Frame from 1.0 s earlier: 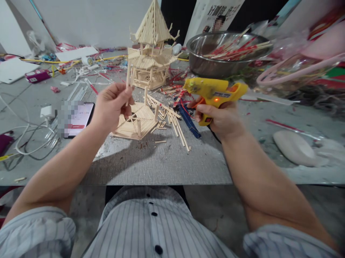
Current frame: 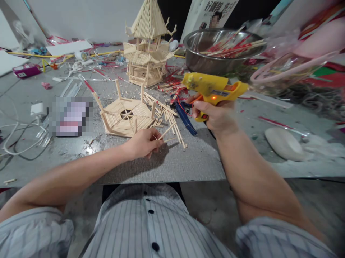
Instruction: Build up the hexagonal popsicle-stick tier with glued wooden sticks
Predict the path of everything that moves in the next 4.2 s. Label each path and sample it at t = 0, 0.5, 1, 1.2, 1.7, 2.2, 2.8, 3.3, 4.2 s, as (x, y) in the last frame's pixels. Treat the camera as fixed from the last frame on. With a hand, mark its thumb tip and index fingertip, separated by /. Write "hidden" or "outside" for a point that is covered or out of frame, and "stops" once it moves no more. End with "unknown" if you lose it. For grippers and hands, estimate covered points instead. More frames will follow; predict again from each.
yellow hot glue gun: (213, 90) (212, 90) (225, 90) (208, 103) (196, 110) (194, 111) (194, 110) (194, 110) (197, 108)
thin wooden stick: (166, 132) (166, 135) (159, 108) (151, 101) stops
thin wooden stick: (153, 138) (150, 125) (159, 140) (156, 136) stops
left hand: (162, 142)/(160, 143) (161, 135)/(155, 135) (155, 123)/(148, 129) (152, 117)/(141, 125) stops
right hand: (194, 104)/(197, 101) (194, 104)/(197, 101) (200, 104)/(202, 103) (187, 116)/(190, 109) (179, 126)/(185, 116) (177, 126)/(185, 115) (176, 127)/(185, 116) (176, 127)/(186, 115) (179, 124)/(185, 113)

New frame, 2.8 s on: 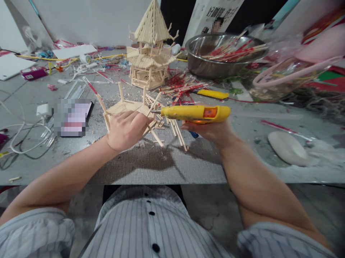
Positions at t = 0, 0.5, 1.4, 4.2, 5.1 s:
yellow hot glue gun: (196, 113) (196, 113) (199, 111) (241, 114) (241, 114)
thin wooden stick: (154, 105) (153, 104) (154, 105) (161, 120) (176, 122)
thin wooden stick: (156, 138) (157, 137) (157, 138) (145, 120) (150, 117)
left hand: (152, 119)/(143, 126) (151, 119)/(143, 127) (152, 119)/(143, 127) (157, 125)/(148, 128) (169, 132)/(156, 131)
right hand: (178, 129)/(187, 118) (177, 129)/(188, 118) (181, 126)/(187, 116) (229, 94)/(246, 101) (187, 116)/(186, 116)

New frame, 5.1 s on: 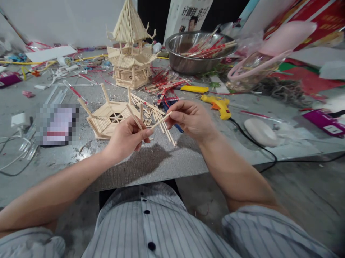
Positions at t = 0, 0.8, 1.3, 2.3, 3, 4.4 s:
thin wooden stick: (161, 120) (158, 134) (155, 136) (153, 139) (153, 140) (154, 124)
thin wooden stick: (135, 118) (149, 132) (151, 135) (151, 138) (152, 139) (153, 122)
left hand: (155, 131)/(143, 131) (161, 152)/(152, 159) (162, 153)/(150, 166) (162, 160)/(150, 166) (158, 158)/(147, 164) (142, 130)/(142, 131)
right hand: (169, 115)/(169, 114) (157, 123)/(160, 124) (153, 126)/(156, 126) (151, 131)/(151, 127) (151, 130)/(155, 129) (158, 122)/(159, 121)

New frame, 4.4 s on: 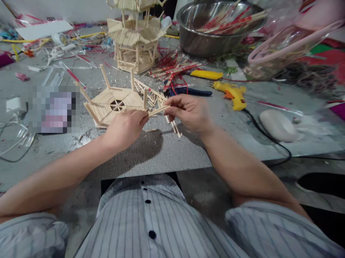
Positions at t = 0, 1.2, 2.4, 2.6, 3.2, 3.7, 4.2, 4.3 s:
thin wooden stick: (158, 112) (158, 112) (142, 109) (138, 103) (137, 112) stops
thin wooden stick: (157, 110) (157, 110) (131, 77) (131, 76) hidden hidden hidden hidden
left hand: (145, 119)/(144, 120) (145, 118)/(143, 119) (135, 89)/(126, 102) (138, 91)/(133, 103) (139, 111)/(137, 114) (135, 112)/(132, 115) (136, 113)/(135, 115) (136, 113)/(135, 114)
right hand: (162, 110)/(163, 110) (162, 109)/(164, 109) (149, 108)/(152, 103) (145, 102)/(149, 100) (143, 110)/(147, 105) (146, 108)/(150, 106) stops

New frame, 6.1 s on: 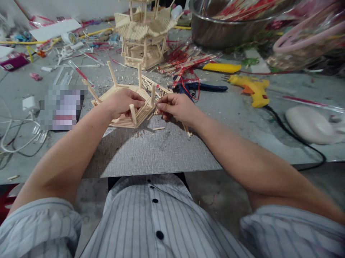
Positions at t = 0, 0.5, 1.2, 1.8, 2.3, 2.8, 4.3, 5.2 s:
thin wooden stick: hidden (145, 98) (147, 106) stops
left hand: (143, 105)/(145, 106) (145, 94)/(147, 95) (146, 111)/(145, 112) (147, 109)/(145, 112) (147, 109)/(145, 111) (147, 109)/(146, 111) (143, 106)/(140, 111) (145, 107)/(147, 108)
right hand: (156, 106)/(157, 106) (154, 107)/(157, 107) (153, 110)/(155, 107) (147, 114)/(151, 119) (149, 116)/(149, 118) (149, 111)/(148, 114) (142, 110)/(142, 115) (145, 109)/(145, 112)

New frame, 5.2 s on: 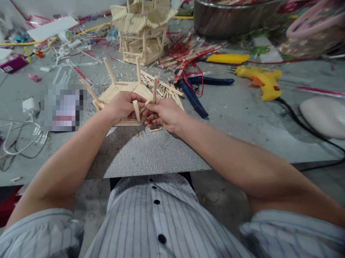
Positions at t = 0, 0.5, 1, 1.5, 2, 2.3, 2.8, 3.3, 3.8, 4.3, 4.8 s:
left hand: (145, 105)/(147, 106) (145, 108)/(148, 106) (144, 106)/(146, 106) (143, 103)/(144, 105) (141, 110)/(145, 109) (140, 115)/(146, 111) (142, 115)/(146, 114) (143, 113)/(147, 114) (139, 112)/(145, 112) (138, 110)/(140, 114) (141, 103)/(137, 117)
right hand: (145, 107)/(145, 110) (146, 109)/(146, 110) (146, 108)/(145, 110) (145, 106)/(143, 111) (143, 108)/(142, 113) (143, 110)/(143, 114) (143, 111)/(143, 115) (142, 112)/(141, 115) (142, 112)/(142, 116) (141, 112)/(142, 116) (140, 107)/(144, 112)

